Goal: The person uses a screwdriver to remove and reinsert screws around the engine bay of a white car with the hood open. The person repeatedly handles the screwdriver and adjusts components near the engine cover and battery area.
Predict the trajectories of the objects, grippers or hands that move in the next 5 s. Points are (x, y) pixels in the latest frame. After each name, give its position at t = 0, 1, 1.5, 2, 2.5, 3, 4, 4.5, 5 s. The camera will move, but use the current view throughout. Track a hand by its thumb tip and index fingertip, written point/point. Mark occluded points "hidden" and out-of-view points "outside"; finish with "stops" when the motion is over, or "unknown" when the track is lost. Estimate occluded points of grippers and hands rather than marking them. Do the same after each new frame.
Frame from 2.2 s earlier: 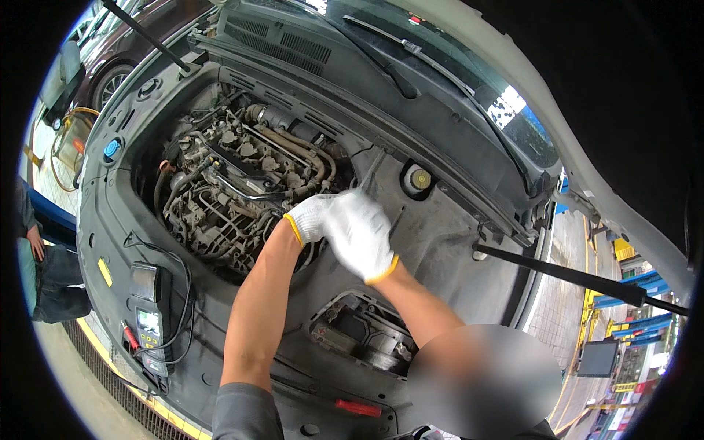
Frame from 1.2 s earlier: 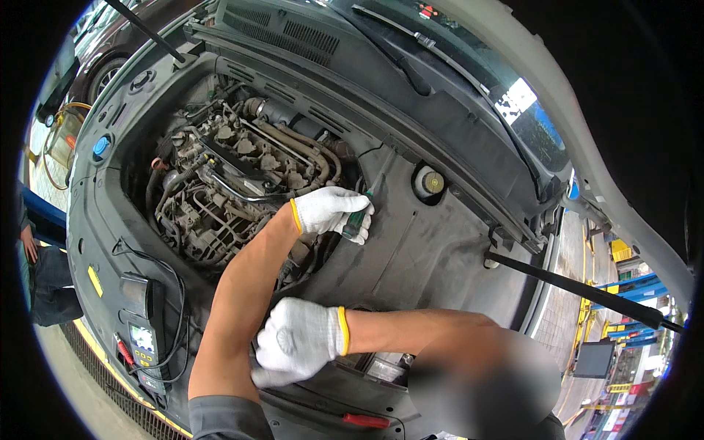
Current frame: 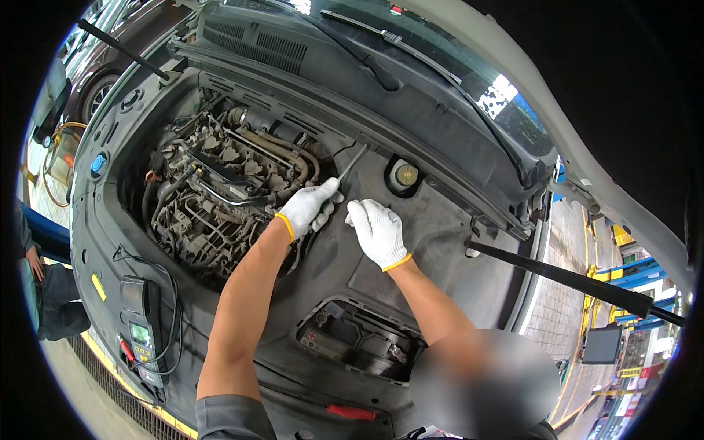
red-handled trim clip pry tool: (323, 407) (323, 407) (323, 407) (323, 407) (323, 407) (328, 407) (415, 214) (417, 196) (417, 200)
left hand: (335, 182)/(339, 203) (332, 179)/(337, 197) (339, 186)/(328, 190) (333, 184)/(326, 188) (356, 176)/(358, 190) (354, 185)/(347, 170) (339, 186)/(327, 179) stops
right hand: (351, 210)/(353, 216) (354, 201)/(355, 197) (354, 164)/(372, 147) (349, 158)/(370, 141) (355, 147)/(371, 129) (343, 420)/(342, 399) (424, 235)/(429, 216) (431, 213)/(436, 198) (430, 209)/(433, 205)

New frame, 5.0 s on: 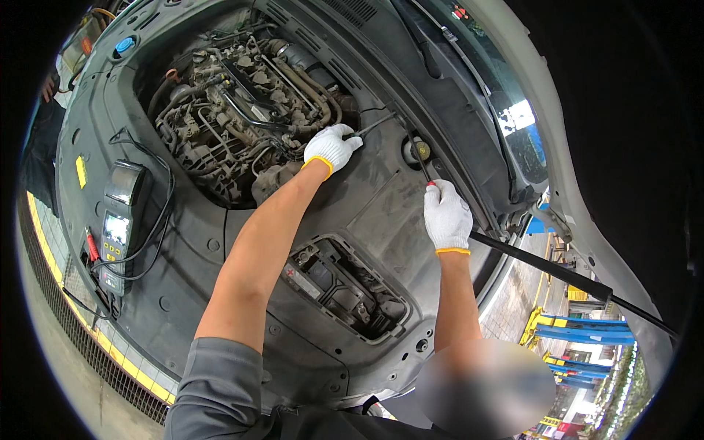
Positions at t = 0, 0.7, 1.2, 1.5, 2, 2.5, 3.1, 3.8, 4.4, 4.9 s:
green-handled screwdriver: (359, 133) (360, 132) (364, 136) (368, 138) (380, 135) (376, 136) (364, 153) (287, 397) (374, 434) (395, 432)
red-handled trim clip pry tool: (426, 174) (425, 159) (425, 147) (443, 147) (439, 142) (441, 160) (429, 178) (398, 376) (447, 415) (451, 416)
left hand: (360, 141)/(349, 133) (359, 140)/(348, 133) (365, 142)/(353, 136) (371, 142)/(358, 137) (385, 146)/(369, 145) (379, 141)/(360, 141) (373, 161)/(355, 156) (293, 419)/(282, 404) outside outside/(389, 434)
right hand: (434, 186)/(435, 185) (432, 169)/(435, 175) (432, 155)/(437, 166) (452, 147)/(461, 153) (449, 141)/(458, 148) (446, 161)/(453, 169) (432, 190)/(437, 192) (368, 392)/(372, 385) (444, 429)/(434, 429) (472, 400)/(470, 404)

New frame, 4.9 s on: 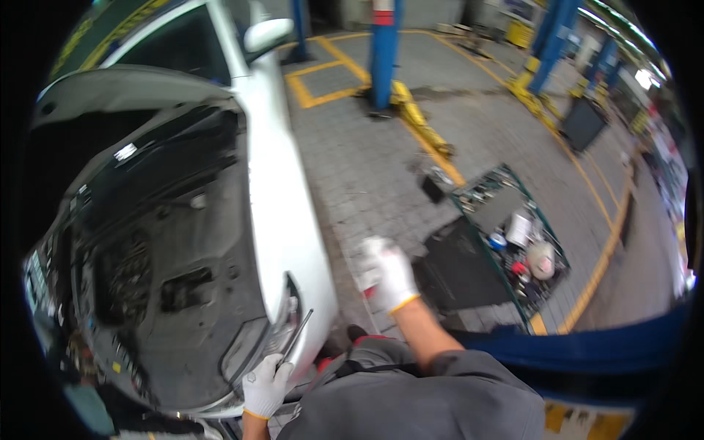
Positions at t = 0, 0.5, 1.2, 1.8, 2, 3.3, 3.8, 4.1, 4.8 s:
green-handled screwdriver: (288, 351) (144, 380) (284, 368) (263, 384) (261, 391) (173, 345) (177, 342) stops
red-handled trim clip pry tool: (364, 286) (407, 280) (455, 234) (478, 198) (476, 198) hidden hidden hidden hidden
left hand: (292, 362)/(285, 357) (168, 376)/(167, 371) (291, 374)/(286, 374) (273, 391)/(267, 393) (270, 395)/(264, 396) (184, 350)/(179, 348) (190, 350)/(183, 347) (190, 353)/(184, 350) (195, 354)/(191, 351)
right hand: (370, 247)/(370, 254) (410, 254)/(408, 257) (443, 236)/(448, 233) (469, 206)/(478, 204) (467, 206)/(472, 203) (131, 338)/(100, 332) (159, 261)/(150, 231) (152, 261)/(143, 236) (246, 216)/(250, 190)

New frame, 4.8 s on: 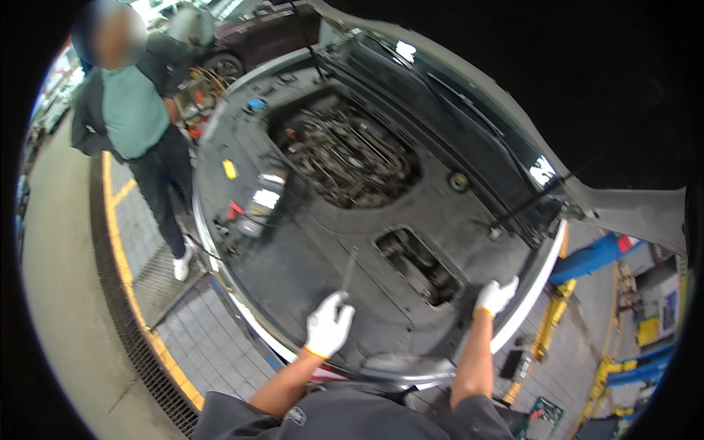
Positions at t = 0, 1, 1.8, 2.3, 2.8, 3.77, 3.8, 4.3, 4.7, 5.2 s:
green-handled screwdriver: (347, 284) (346, 284) (347, 282) (347, 281) (347, 284) (365, 293) (365, 294) (389, 337) (375, 305) (375, 302)
left hand: (349, 309)/(342, 297) (351, 305)/(342, 290) (351, 302)/(342, 288) (349, 305)/(344, 291) (351, 307)/(345, 294) (363, 305)/(368, 308) (364, 307)/(371, 310) (393, 349)/(396, 349) (376, 322)/(372, 315) (371, 315)/(365, 308)
right hand: (497, 283)/(516, 274) (458, 236)/(485, 225) (425, 315)/(431, 306) (427, 307)/(445, 288) (486, 225)/(459, 216) (373, 341)/(370, 332) (371, 346)/(368, 337) (396, 378)/(392, 368) (474, 394)/(468, 392) (517, 424)/(515, 422)

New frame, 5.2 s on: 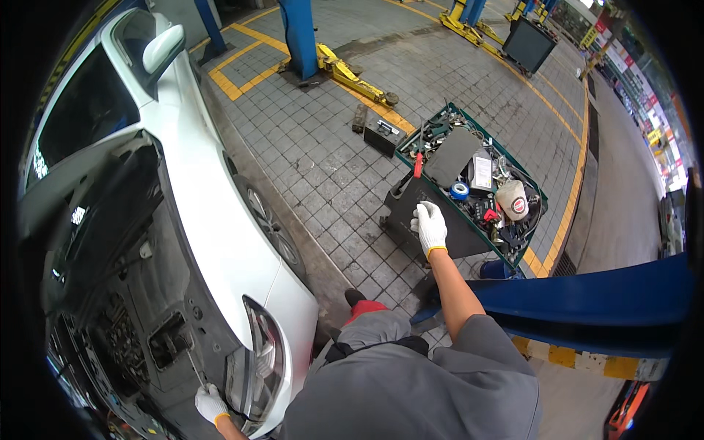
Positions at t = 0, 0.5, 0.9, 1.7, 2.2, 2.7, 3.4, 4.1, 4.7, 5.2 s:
green-handled screwdriver: (201, 381) (198, 374) (213, 379) (218, 370) (224, 368) (218, 371) stops
red-handled trim clip pry tool: (420, 151) (416, 141) (413, 134) (216, 340) (208, 343) (230, 339) (206, 394) (196, 381) (189, 392) (197, 381)
left hand: (211, 387)/(207, 388) (206, 381)/(204, 383) (220, 384)/(220, 390) (224, 380)/(223, 377) (225, 378)/(224, 379) (222, 383)/(221, 382) (223, 386)/(223, 380) (226, 384)/(225, 380) stops
right hand: (420, 204)/(419, 202) (412, 161)/(417, 161) (403, 135)/(412, 136) (248, 337)/(244, 332) (237, 338)/(235, 332) (255, 327)/(260, 319) (227, 377)/(223, 367) (206, 364)/(209, 356) (210, 374)/(207, 365) (212, 362)/(212, 355)

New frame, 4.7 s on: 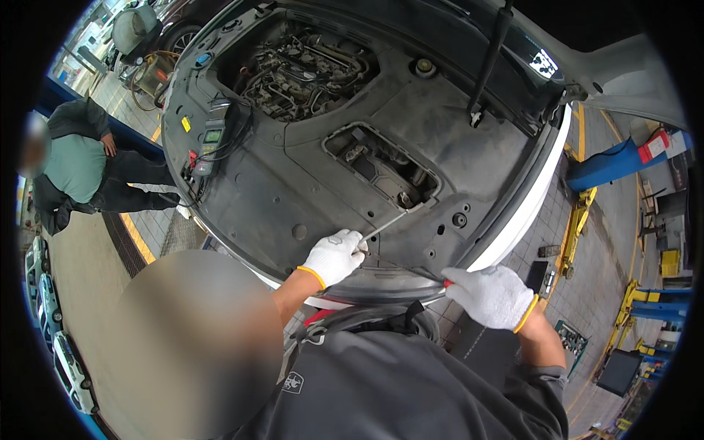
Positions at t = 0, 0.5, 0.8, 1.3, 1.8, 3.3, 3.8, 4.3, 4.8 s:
green-handled screwdriver: (366, 238) (373, 236) (370, 230) (364, 231) (359, 230) (384, 242) (364, 232) (369, 232) (378, 242)
red-handled trim clip pry tool: (436, 279) (441, 277) (444, 268) (443, 265) (437, 235) (471, 272) (445, 259) (425, 253) (449, 282)
left hand: (360, 253)/(358, 248) (365, 251)/(360, 249) (363, 250)/(358, 245) (361, 251)/(354, 242) (363, 253)/(353, 245) (373, 253)/(365, 251) (363, 254)/(361, 240) (364, 252)/(363, 242) (370, 267)/(379, 235)
right hand: (453, 289)/(454, 277) (458, 282)/(455, 272) (460, 274)/(456, 265) (458, 270)/(453, 259) (451, 236)/(445, 228) (484, 278)/(480, 262) (469, 268)/(461, 251) (448, 259)/(439, 245) (470, 290)/(467, 280)

